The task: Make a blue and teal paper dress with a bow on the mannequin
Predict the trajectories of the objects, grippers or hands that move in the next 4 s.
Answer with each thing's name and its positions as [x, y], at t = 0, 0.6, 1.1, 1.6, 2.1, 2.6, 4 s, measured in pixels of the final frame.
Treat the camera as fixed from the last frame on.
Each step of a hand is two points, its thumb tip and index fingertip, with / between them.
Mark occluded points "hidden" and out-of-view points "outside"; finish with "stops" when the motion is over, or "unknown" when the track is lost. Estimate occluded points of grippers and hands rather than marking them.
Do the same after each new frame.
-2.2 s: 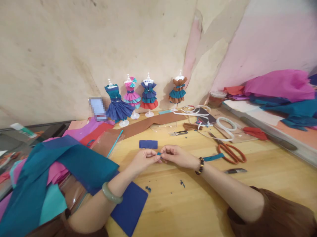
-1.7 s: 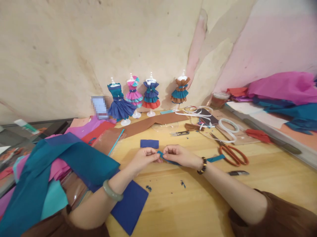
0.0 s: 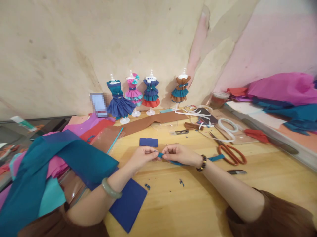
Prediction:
left hand: [161, 154]/[159, 156] [163, 157]/[159, 155] [163, 159]/[159, 156] [161, 160]/[157, 155] [161, 160]/[158, 154] [162, 161]/[158, 154] [161, 154]/[157, 149]

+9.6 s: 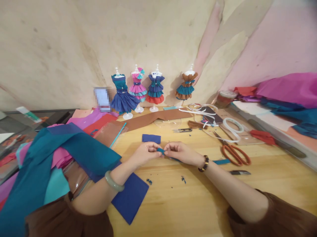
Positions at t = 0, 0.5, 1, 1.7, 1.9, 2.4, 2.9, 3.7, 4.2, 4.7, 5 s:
left hand: [163, 155]/[162, 150] [163, 156]/[162, 150] [163, 155]/[162, 150] [165, 155]/[162, 151] [165, 155]/[162, 151] [165, 156]/[163, 151] [164, 150]/[159, 149] [162, 153]/[160, 145] [162, 152]/[160, 143] [162, 154]/[162, 145] [163, 155]/[163, 146]

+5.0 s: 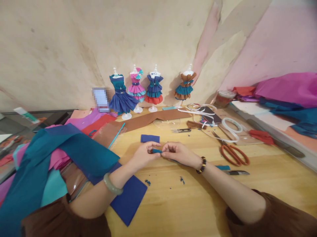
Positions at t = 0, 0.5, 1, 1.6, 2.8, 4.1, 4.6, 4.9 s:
long teal paper strip: [179, 163] [179, 163] [183, 163] [180, 162] [182, 165] [179, 163] [178, 161] [169, 152]
left hand: [161, 155]/[161, 147] [162, 157]/[162, 144] [162, 151]/[159, 144] [160, 150]/[157, 149] [159, 150]/[160, 149] [158, 149]/[157, 141] [154, 144]/[153, 138] [147, 137]/[143, 131]

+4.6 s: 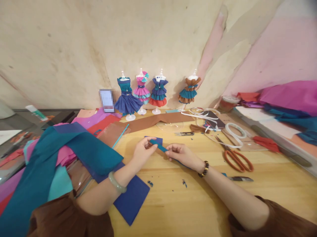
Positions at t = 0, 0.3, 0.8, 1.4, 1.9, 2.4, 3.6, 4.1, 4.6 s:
long teal paper strip: [181, 164] [172, 154] [166, 149] [165, 147] [163, 147] [161, 151] [161, 156] [162, 159] [161, 147]
left hand: [158, 146]/[156, 140] [151, 138]/[147, 133] [143, 131]/[138, 124] [140, 129]/[136, 125] [157, 143]/[160, 142] [156, 154]/[162, 149] [154, 156]/[159, 150] [157, 157]/[161, 148] [149, 149]/[152, 140]
right hand: [164, 154]/[165, 154] [165, 154]/[166, 153] [166, 153]/[166, 150] [165, 155]/[170, 152] [169, 150]/[165, 153] [166, 153]/[164, 153] [166, 154]/[165, 152] [164, 157]/[161, 157] [173, 145]/[172, 143]

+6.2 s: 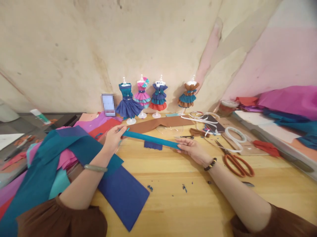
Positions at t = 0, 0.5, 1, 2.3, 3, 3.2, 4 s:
long teal paper strip: [153, 140] [153, 140] [152, 140] [156, 147] [172, 169] [169, 168] [169, 170]
left hand: [129, 127]/[127, 127] [127, 126]/[126, 128] [125, 126]/[124, 128] [146, 132]/[147, 123] [169, 147]/[164, 151] [167, 147]/[164, 151] [169, 149]/[166, 151]
right hand: [177, 146]/[177, 141] [178, 142]/[178, 141] [178, 146]/[176, 141] [174, 145]/[171, 138] [169, 151]/[168, 157] [166, 154]/[166, 159] [165, 154]/[168, 160]

